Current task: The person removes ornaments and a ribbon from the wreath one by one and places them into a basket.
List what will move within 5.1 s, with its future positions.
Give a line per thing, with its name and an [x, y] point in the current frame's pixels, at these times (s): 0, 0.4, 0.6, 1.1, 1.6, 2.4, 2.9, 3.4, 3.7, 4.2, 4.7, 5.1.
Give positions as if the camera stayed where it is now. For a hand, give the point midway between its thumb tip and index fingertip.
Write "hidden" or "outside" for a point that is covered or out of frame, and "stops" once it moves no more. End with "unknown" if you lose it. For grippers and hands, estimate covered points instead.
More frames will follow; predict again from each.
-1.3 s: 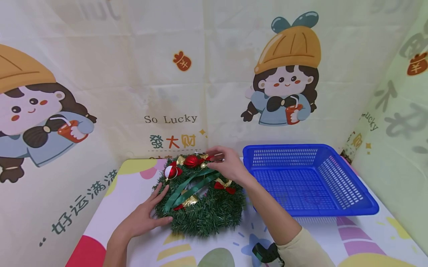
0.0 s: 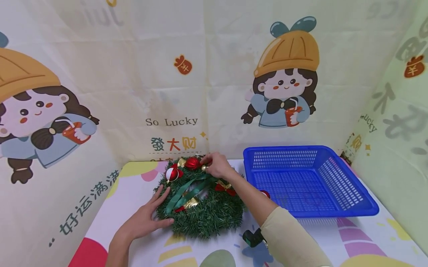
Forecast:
small gold ball ornament: [204, 168] [204, 168] [204, 169] [204, 167] [205, 164] [208, 166] [214, 169] [222, 173] [226, 175] [238, 176] [250, 177] [259, 178]
right hand: [203, 169] [204, 169] [204, 169] [201, 168] [202, 164] [205, 166] [211, 170] [220, 175] [225, 177] [239, 178] [251, 178] [260, 179]

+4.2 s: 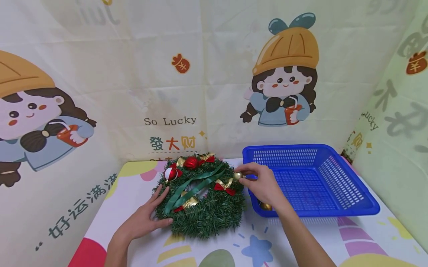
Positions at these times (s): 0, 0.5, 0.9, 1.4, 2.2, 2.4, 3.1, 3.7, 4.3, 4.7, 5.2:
small gold ball ornament: [237, 176] [249, 176] [258, 177] [267, 180] [271, 195] [272, 198] [272, 204] [273, 206] stops
right hand: [238, 177] [250, 178] [259, 178] [267, 183] [273, 199] [275, 202] [277, 205] [275, 206] [276, 206] [275, 200] [269, 185]

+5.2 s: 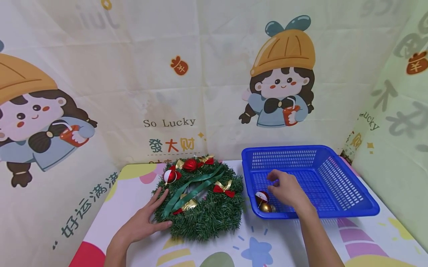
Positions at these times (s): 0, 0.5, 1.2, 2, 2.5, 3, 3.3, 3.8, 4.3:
right hand: [268, 186] [263, 172] [248, 171] [219, 169] [204, 163] [195, 162] [192, 161] [190, 163] [189, 164]

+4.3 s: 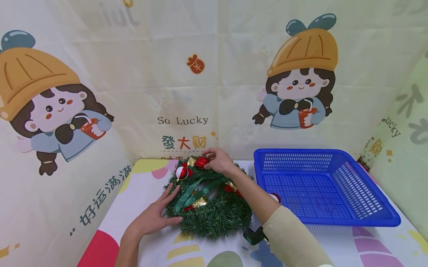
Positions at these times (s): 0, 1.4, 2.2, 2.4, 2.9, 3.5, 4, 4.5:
red ribbed ball ornament: [201, 162] [200, 164] [203, 162] [204, 161] [208, 161] [212, 162] [219, 164] [231, 166]
right hand: [201, 162] [199, 164] [201, 162] [203, 160] [207, 160] [212, 160] [221, 163] [233, 165]

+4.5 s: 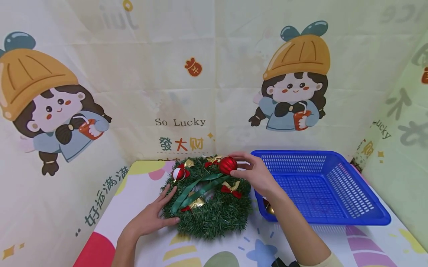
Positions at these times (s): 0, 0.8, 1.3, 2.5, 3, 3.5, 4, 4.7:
red ribbed ball ornament: [227, 165] [251, 165] [262, 167] [266, 173] [268, 179] [269, 184] [268, 187] [268, 189]
right hand: [229, 164] [254, 164] [265, 167] [269, 173] [269, 180] [270, 185] [270, 187] [269, 189]

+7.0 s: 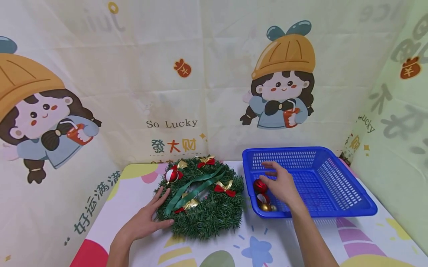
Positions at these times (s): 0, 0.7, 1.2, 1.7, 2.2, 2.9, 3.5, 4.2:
right hand: [262, 171] [256, 166] [241, 167] [220, 167] [196, 170] [181, 172] [175, 173] [172, 173]

